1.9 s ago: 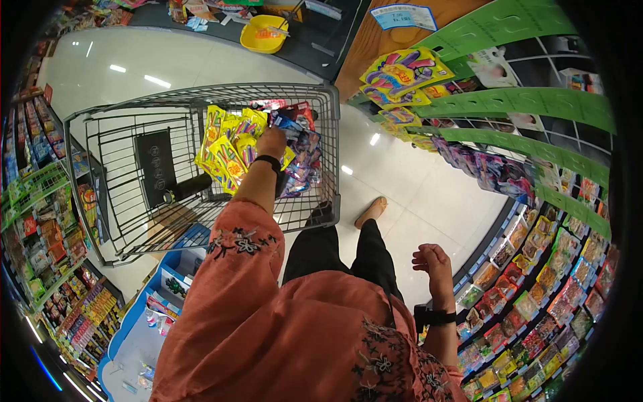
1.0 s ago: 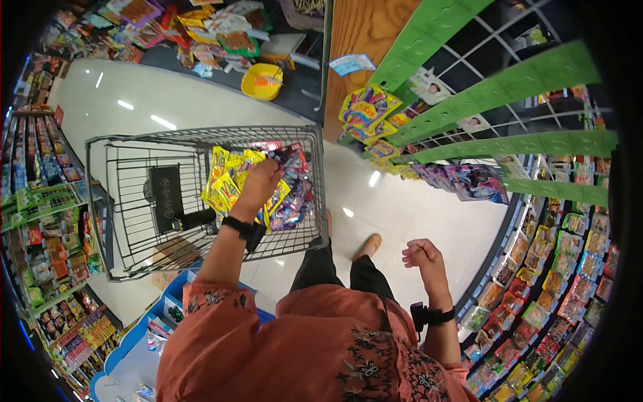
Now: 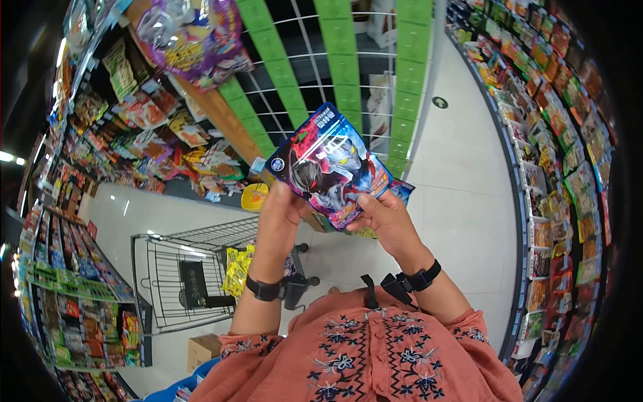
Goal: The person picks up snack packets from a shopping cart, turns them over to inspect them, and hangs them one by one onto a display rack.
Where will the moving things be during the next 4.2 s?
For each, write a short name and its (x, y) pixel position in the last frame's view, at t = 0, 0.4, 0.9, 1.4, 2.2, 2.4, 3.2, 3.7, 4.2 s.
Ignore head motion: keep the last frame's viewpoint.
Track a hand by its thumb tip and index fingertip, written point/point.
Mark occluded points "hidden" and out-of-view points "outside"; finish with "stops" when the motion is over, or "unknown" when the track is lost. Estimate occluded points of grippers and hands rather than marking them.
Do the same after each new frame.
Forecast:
blue Ultraman snack packet: (330, 168) (365, 165) (367, 161) (308, 184) (317, 185) (326, 190) (387, 206) (389, 201) (394, 183)
left hand: (277, 180)/(302, 167) (352, 182)/(353, 176) (344, 175)/(354, 166) (316, 171)/(356, 160) (329, 173)/(369, 170) (339, 181)/(366, 180) (372, 187)/(372, 186) (384, 182)/(383, 178) (389, 163)/(386, 160)
right hand: (364, 195)/(352, 188) (400, 199)/(389, 195) (399, 204)/(391, 195) (351, 243)/(335, 227) (359, 234)/(349, 219) (358, 236)/(354, 215) (402, 210)/(392, 209) (414, 183)/(406, 185) (413, 167)/(408, 169)

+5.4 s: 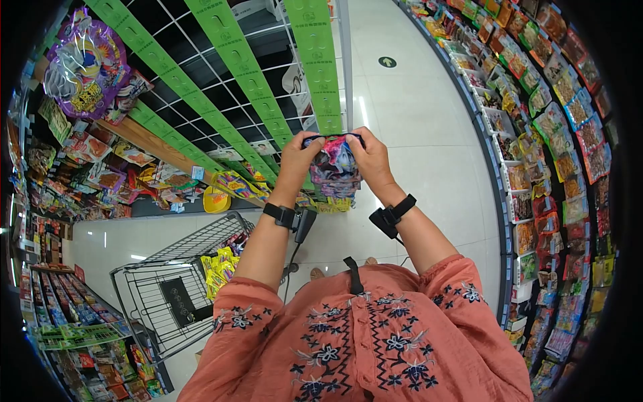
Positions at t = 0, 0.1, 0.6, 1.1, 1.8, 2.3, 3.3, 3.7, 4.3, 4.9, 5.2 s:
blue Ultraman snack packet: hidden hidden hidden hidden hidden hidden (252, 255) (243, 253) (214, 241) (286, 216) (330, 204)
left hand: (323, 140)/(322, 139) (324, 142)/(322, 139) (324, 144)/(322, 142) (315, 149)/(312, 140) (285, 257)/(282, 256) (223, 263)/(226, 264) (264, 264)/(250, 255) (246, 262)/(245, 264) (216, 274)/(211, 250) (278, 241)/(273, 219) (316, 228)/(312, 207)
right hand: (349, 137)/(351, 138) (350, 138)/(351, 138) (349, 142)/(349, 143) (357, 148)/(353, 143) (353, 222)/(354, 225) (333, 225)/(332, 228) (321, 254)/(322, 258) (313, 252)/(313, 255) (219, 228)/(215, 236) (307, 208)/(292, 205) (356, 194)/(341, 186)

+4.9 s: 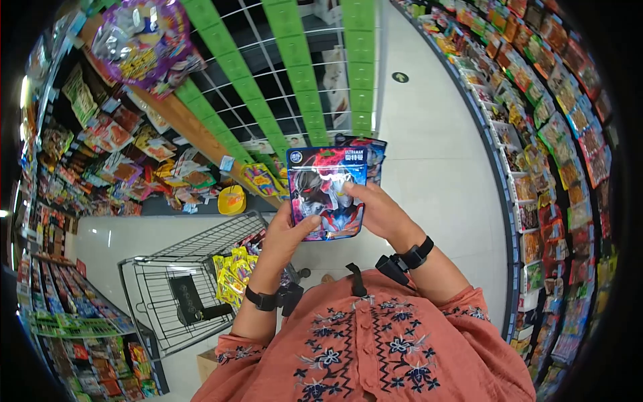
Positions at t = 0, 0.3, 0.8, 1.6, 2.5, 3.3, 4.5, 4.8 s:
blue Ultraman snack packet: (327, 193) (364, 184) (364, 186) (369, 185) (340, 187) (358, 187) (363, 142) (363, 142)
left hand: (318, 215)/(312, 197) (354, 204)/(348, 188) (353, 193)/(352, 181) (348, 163)/(358, 160) (333, 167)/(343, 169) (332, 163)/(340, 169) (347, 118)/(344, 121) (348, 117)/(345, 121)
right hand: (348, 184)/(332, 184) (391, 173)/(375, 170) (389, 170)/(375, 171) (402, 157)/(383, 161) (379, 190)/(360, 182) (377, 182)/(372, 172) (377, 124)/(372, 124) (376, 123)/(373, 124)

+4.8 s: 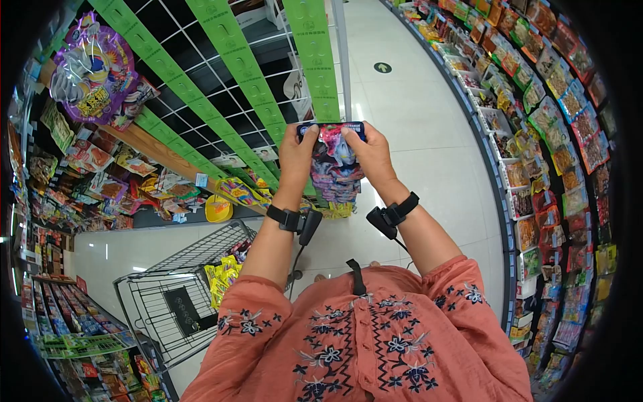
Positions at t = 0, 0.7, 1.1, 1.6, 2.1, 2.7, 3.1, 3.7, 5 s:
blue Ultraman snack packet: hidden hidden hidden hidden hidden hidden hidden (240, 290) (259, 250)
left hand: (314, 126)/(313, 130) (316, 136)/(312, 135) (309, 144)/(301, 132) (295, 213)/(296, 210) (242, 275)/(246, 278) (260, 275)/(261, 274) (268, 281)/(269, 282) (234, 292)/(234, 289) (226, 267)/(226, 262)
right hand: (345, 131)/(342, 131) (349, 138)/(349, 138) (362, 141)/(357, 131) (373, 172)/(369, 170) (327, 234)/(327, 239) (315, 252)/(315, 256) unknown

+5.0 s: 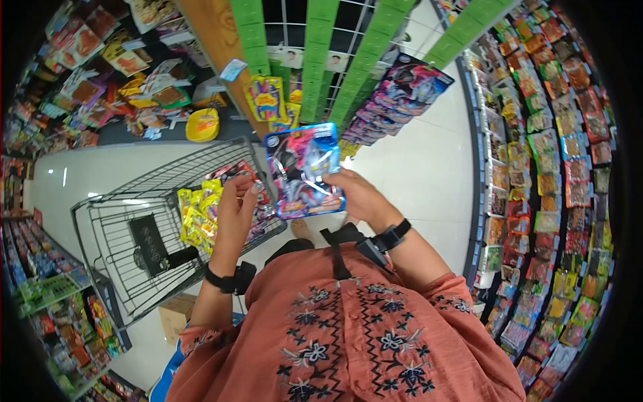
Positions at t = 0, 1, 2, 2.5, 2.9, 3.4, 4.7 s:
blue Ultraman snack packet: (305, 171) (318, 179) (325, 182) (322, 174) (336, 153) (389, 136) (395, 161)
red Ultraman snack packet: hidden hidden (234, 178) (202, 185) (210, 169) (338, 132) (227, 198)
left hand: (254, 188)/(252, 181) (264, 187)/(270, 195) (239, 186)/(233, 193) (199, 191)/(196, 191) (188, 179)/(193, 170) (313, 130)/(313, 118) (212, 200)/(206, 197)
right hand: (326, 176)/(313, 173) (336, 174)/(329, 174) (340, 175)/(333, 180) (340, 167)/(332, 168) (363, 145)/(346, 148) (410, 131)/(388, 133) (417, 157)/(403, 154)

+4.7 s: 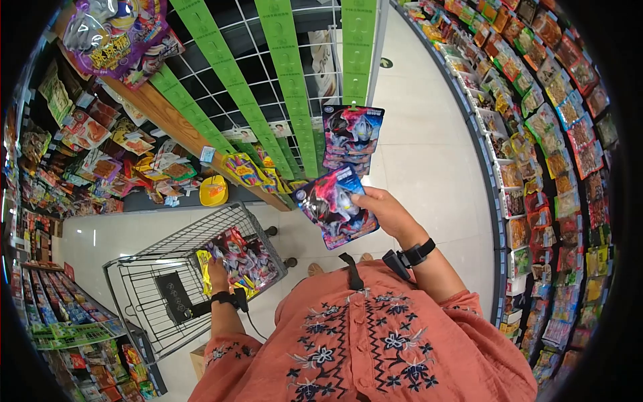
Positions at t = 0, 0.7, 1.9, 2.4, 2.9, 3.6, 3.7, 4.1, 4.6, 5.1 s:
blue Ultraman snack packet: (337, 206) (330, 228) (356, 113) (357, 117) (355, 123) (363, 112) (363, 106) (361, 97) (361, 100) (355, 108)
left hand: (218, 257)/(214, 254) (280, 224)/(286, 214) (333, 92)/(338, 88) (335, 92)/(341, 90) (335, 100)/(341, 100) (345, 83)/(340, 86) (347, 81)/(341, 82) (345, 74)/(339, 75) (346, 76)/(336, 76) (336, 95)/(326, 80)
right hand: (356, 197)/(346, 197) (345, 222)/(332, 216) (381, 88)/(374, 86) (378, 79)/(372, 84) (378, 85)/(374, 95) (374, 76)/(374, 86) (374, 75)/(375, 85) (375, 71)/(374, 78) (373, 73)/(374, 79) (375, 86)/(375, 88)

